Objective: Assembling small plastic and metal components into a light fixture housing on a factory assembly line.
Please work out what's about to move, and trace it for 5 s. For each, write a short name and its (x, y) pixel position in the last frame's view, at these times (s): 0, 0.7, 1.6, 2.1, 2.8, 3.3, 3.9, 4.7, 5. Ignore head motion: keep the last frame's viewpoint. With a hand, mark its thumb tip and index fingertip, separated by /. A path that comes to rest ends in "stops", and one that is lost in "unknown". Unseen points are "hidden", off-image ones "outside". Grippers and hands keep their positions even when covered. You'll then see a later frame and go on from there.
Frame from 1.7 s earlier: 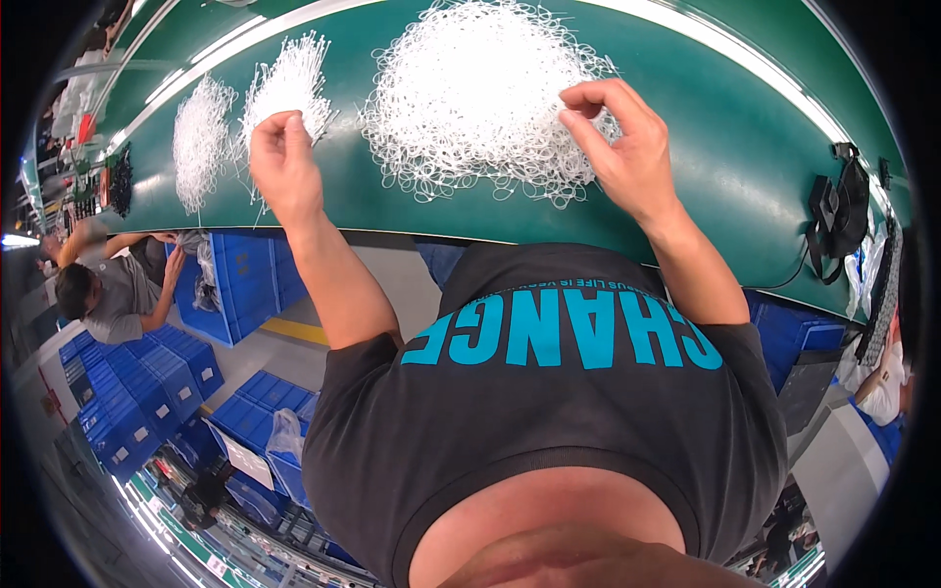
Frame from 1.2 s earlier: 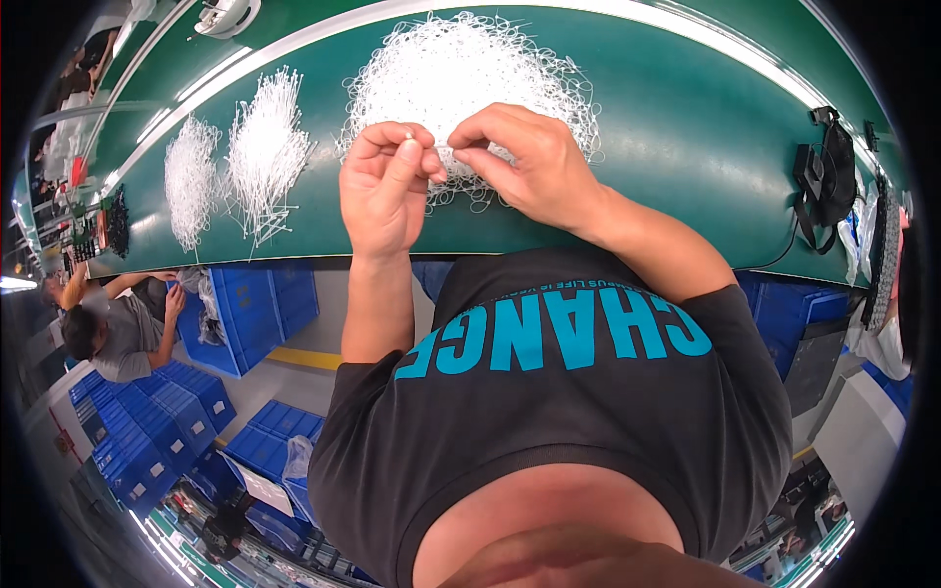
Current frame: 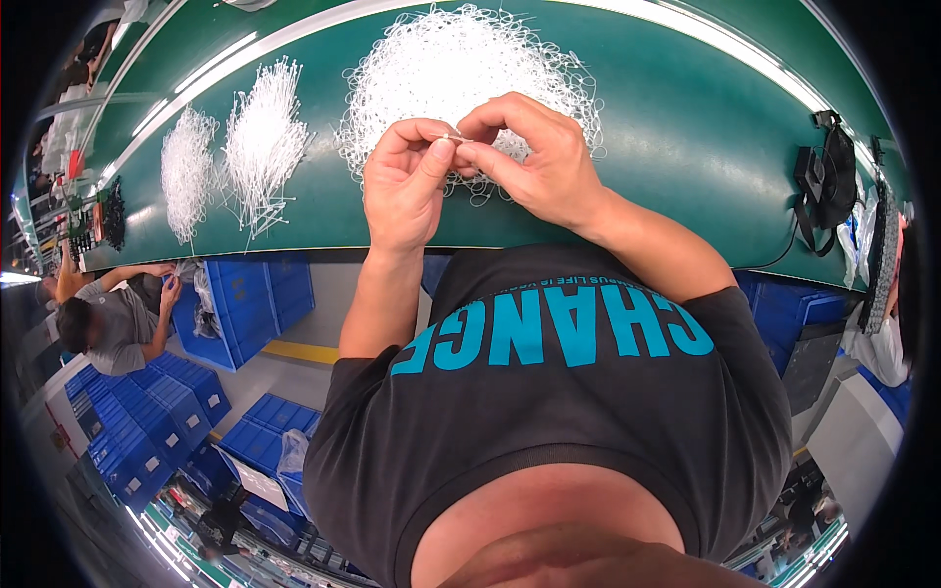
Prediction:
white cable tie: hidden hidden hidden (263, 137) (430, 133) (435, 130) (448, 137) (444, 144) (454, 119)
left hand: (442, 140)/(445, 129) (460, 153)/(456, 143) (317, 130)/(313, 130) (258, 139)/(258, 139) (407, 134)/(406, 118) (420, 137)/(417, 121) (438, 146)/(434, 130) (427, 140)/(429, 120) (434, 119)/(435, 116)
right hand: (471, 143)/(474, 132) (476, 147)/(497, 129) (555, 110)/(555, 96) (550, 110)/(549, 97) (465, 146)/(463, 128) (457, 135)/(461, 131) (455, 142)/(464, 134) (454, 150)/(469, 128) (472, 128)/(480, 104)

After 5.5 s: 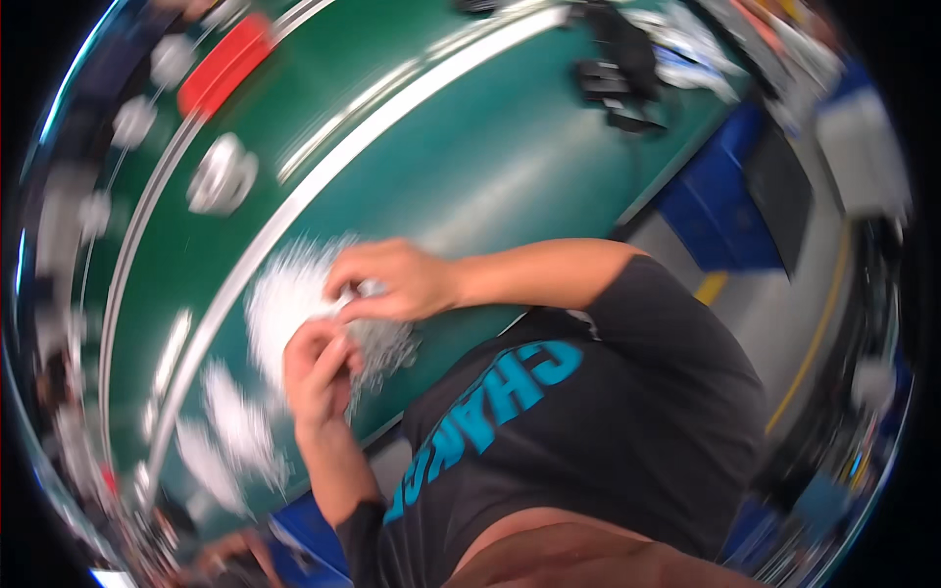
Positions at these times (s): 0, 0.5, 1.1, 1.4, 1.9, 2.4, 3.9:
white round fixture housing: (222, 175) (222, 175) (246, 125) (319, 141) (395, 183) (417, 180) (457, 157)
left hand: (338, 338)/(336, 331) (170, 190)/(172, 188) (228, 158)/(232, 154) (292, 174)/(300, 168) (365, 204)/(366, 212) (323, 159)/(321, 149) (379, 143)/(377, 135)
right hand: (347, 318)/(335, 296) (370, 175)/(373, 168) (358, 182)/(358, 157) (364, 147)/(370, 115) (377, 127)/(381, 122) (376, 119)/(360, 111) (403, 95)/(391, 109)

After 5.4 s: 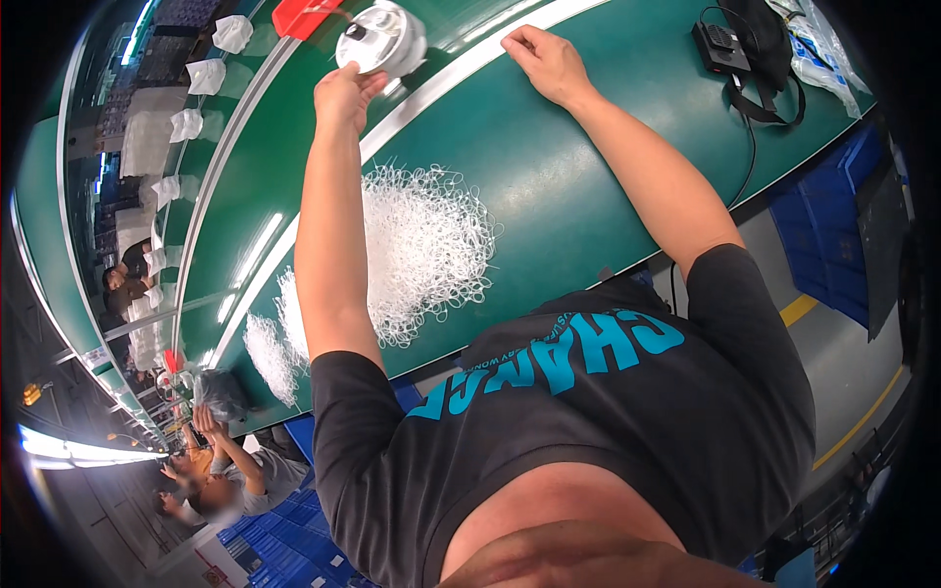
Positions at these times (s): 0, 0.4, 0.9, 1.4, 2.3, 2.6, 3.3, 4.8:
white round fixture housing: (381, 41) (355, 68) stops
left hand: (354, 62)/(363, 62) (321, 89)/(332, 90) (371, 245)/(326, 230) (492, 189)/(421, 176) (358, 181)/(369, 178) (368, 185)/(377, 177) (318, 215)/(323, 215) (340, 205)/(346, 210)
right hand: (505, 42)/(511, 43) (506, 40)/(508, 39) (551, 12)/(552, 10) outside (581, 6)/(598, 10) (580, 4)/(599, 9) (585, 3)/(599, 11) (535, 28)/(546, 28)

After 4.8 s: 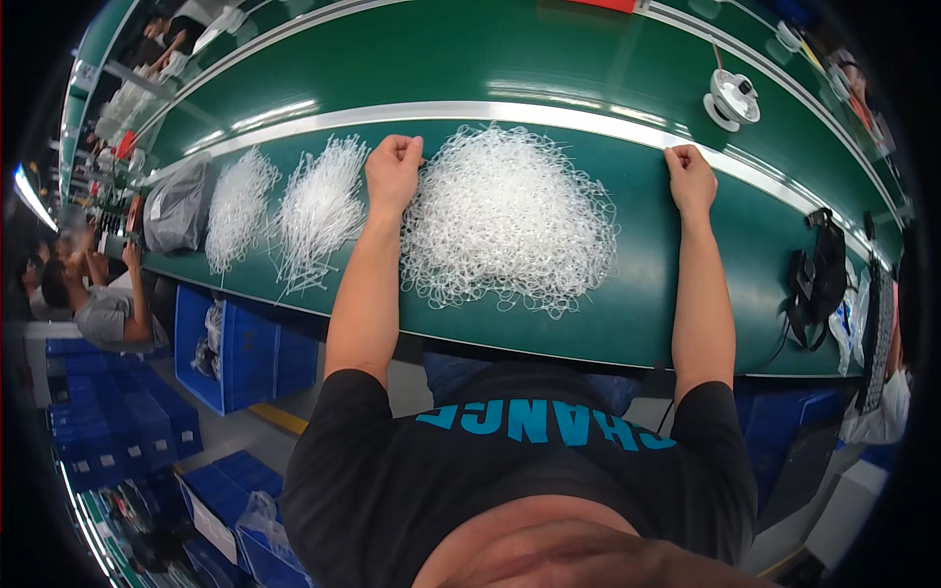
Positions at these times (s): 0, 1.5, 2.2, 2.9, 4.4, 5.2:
white cable tie: hidden hidden hidden (362, 148) (542, 195) (530, 186)
left hand: (418, 140)/(415, 149) (394, 136)/(384, 147) (383, 126)/(381, 140) (354, 139)/(351, 144) (544, 180)/(543, 171) (529, 181)/(523, 167)
right hand: (668, 148)/(672, 154) (634, 138)/(638, 142) (639, 138)/(643, 143) (681, 153)/(687, 154) (549, 221)/(558, 197) (550, 211)/(553, 205)

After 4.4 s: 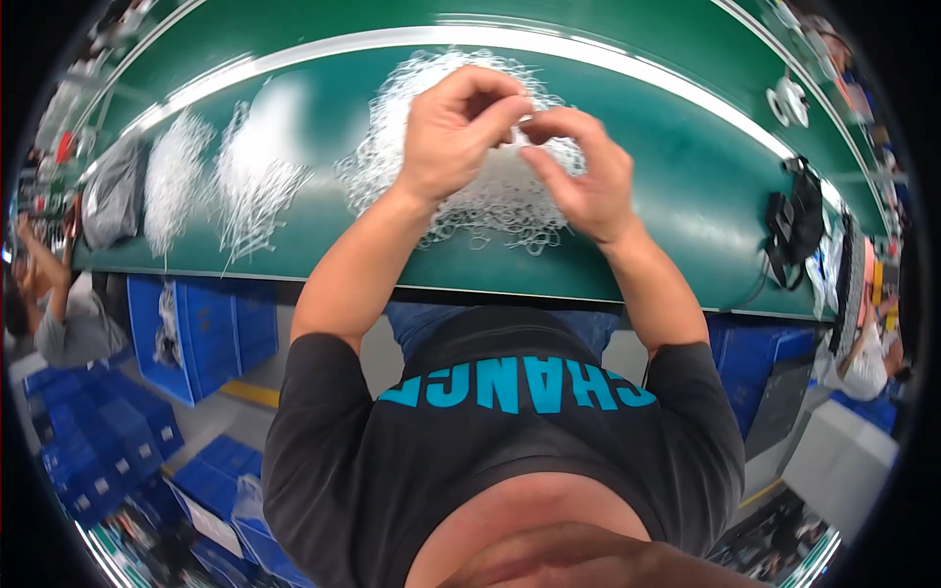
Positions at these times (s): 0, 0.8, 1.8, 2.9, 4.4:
left hand: (524, 103)/(522, 93) (504, 105)/(496, 90) (514, 121)/(509, 97) (506, 121)/(503, 108) (499, 127)/(507, 118)
right hand: (527, 149)/(539, 122) (527, 138)/(534, 131) (529, 132)/(554, 114) (526, 130)/(535, 123) (516, 132)/(550, 127)

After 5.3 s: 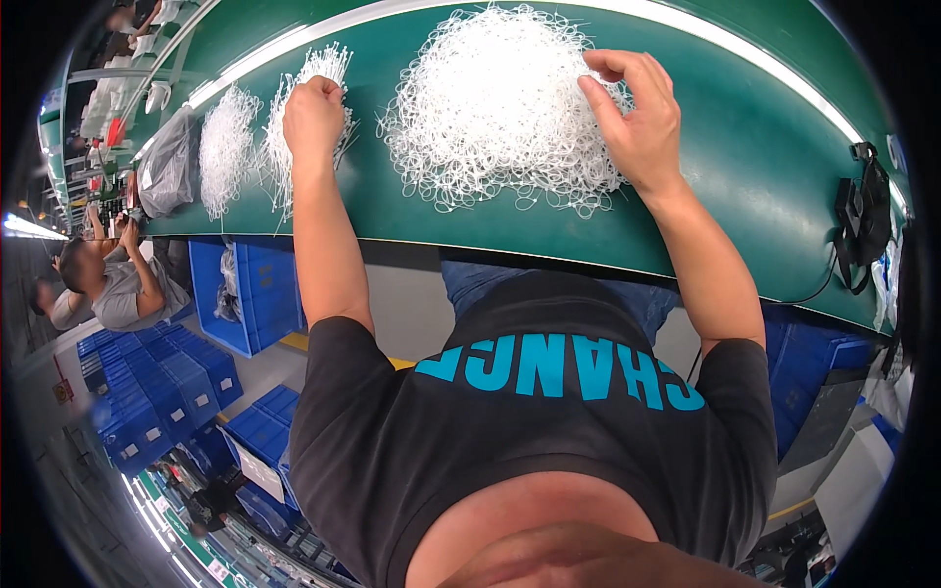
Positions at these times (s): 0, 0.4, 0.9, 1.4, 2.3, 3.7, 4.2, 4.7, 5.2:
white cable tie: hidden hidden (474, 30) (551, 72) (557, 78) (558, 85) (556, 85) (562, 83) (567, 87)
left hand: (337, 89)/(332, 90) (337, 84)/(334, 84) (442, 14)/(449, 3) (534, 74)/(533, 61) (545, 78)/(539, 65) (551, 87)/(549, 76) (550, 90)/(552, 81) (557, 92)/(563, 81) (553, 92)/(561, 84)
right hand: (585, 80)/(591, 61) (579, 81)/(583, 66) (557, 90)/(572, 69) (568, 88)/(576, 70) (574, 92)/(576, 87) (567, 93)/(588, 89) (565, 93)/(596, 91) (574, 89)/(612, 89) (573, 92)/(613, 95)

